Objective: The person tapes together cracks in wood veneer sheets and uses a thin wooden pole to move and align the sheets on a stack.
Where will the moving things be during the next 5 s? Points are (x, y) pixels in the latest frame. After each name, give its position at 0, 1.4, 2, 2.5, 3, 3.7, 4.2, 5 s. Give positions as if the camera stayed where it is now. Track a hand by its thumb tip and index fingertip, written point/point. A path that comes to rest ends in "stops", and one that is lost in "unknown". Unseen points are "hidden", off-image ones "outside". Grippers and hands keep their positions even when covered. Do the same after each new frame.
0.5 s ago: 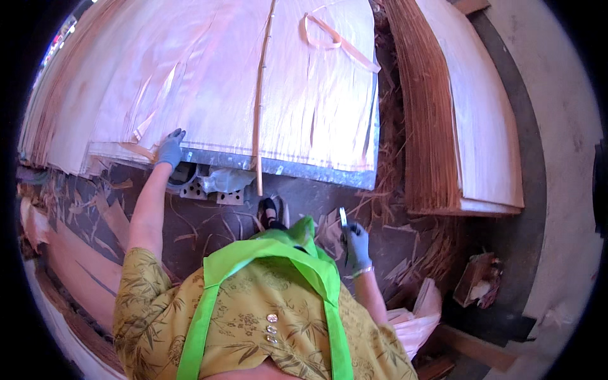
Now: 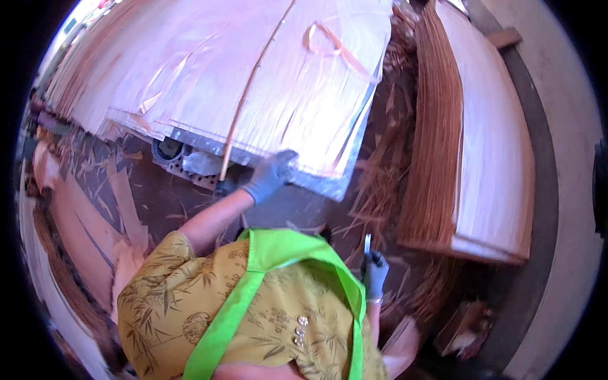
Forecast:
small metal utility knife: (368, 246) (446, 167) (410, 85) (399, 101) (355, 138) (336, 146) stops
long narrow veneer strip: (339, 47) (345, 75) (375, 85) (371, 116) (367, 120) stops
left hand: (288, 170)/(294, 155) (333, 49)/(325, 46) (353, 121)/(347, 117) (350, 172)/(346, 176) (335, 181)/(333, 184) (323, 191)/(312, 197) (318, 182)/(311, 188) (318, 181)/(313, 178)
right hand: (367, 255)/(365, 255) (450, 172)/(449, 174) (416, 86)/(415, 87) (405, 100)/(405, 102) (362, 134)/(360, 137) (341, 146)/(338, 146) (343, 146)/(340, 147) (346, 146)/(345, 145)

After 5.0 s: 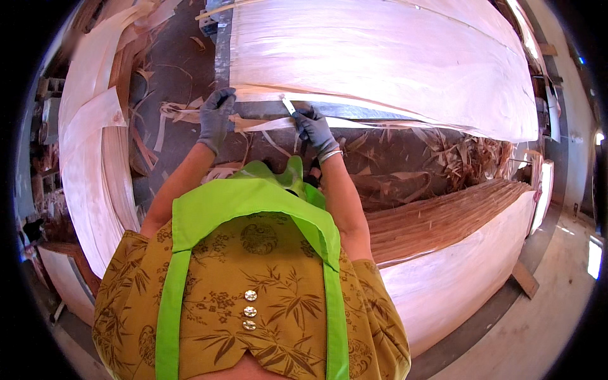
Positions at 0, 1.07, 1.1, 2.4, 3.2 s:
small metal utility knife: (290, 107) (291, 101) (292, 101) hidden (372, 160)
long narrow veneer strip: (340, 123) (341, 122) (342, 122) (352, 126) (394, 135)
left hand: (233, 98)/(233, 91) (247, 111)/(257, 100) (248, 110)/(259, 100) (278, 110)/(291, 102) (308, 119)/(316, 106)
right hand: (295, 114)/(296, 114) (296, 102)/(298, 109) (296, 102)/(299, 109) (290, 113)/(290, 108) (371, 165)/(370, 165)

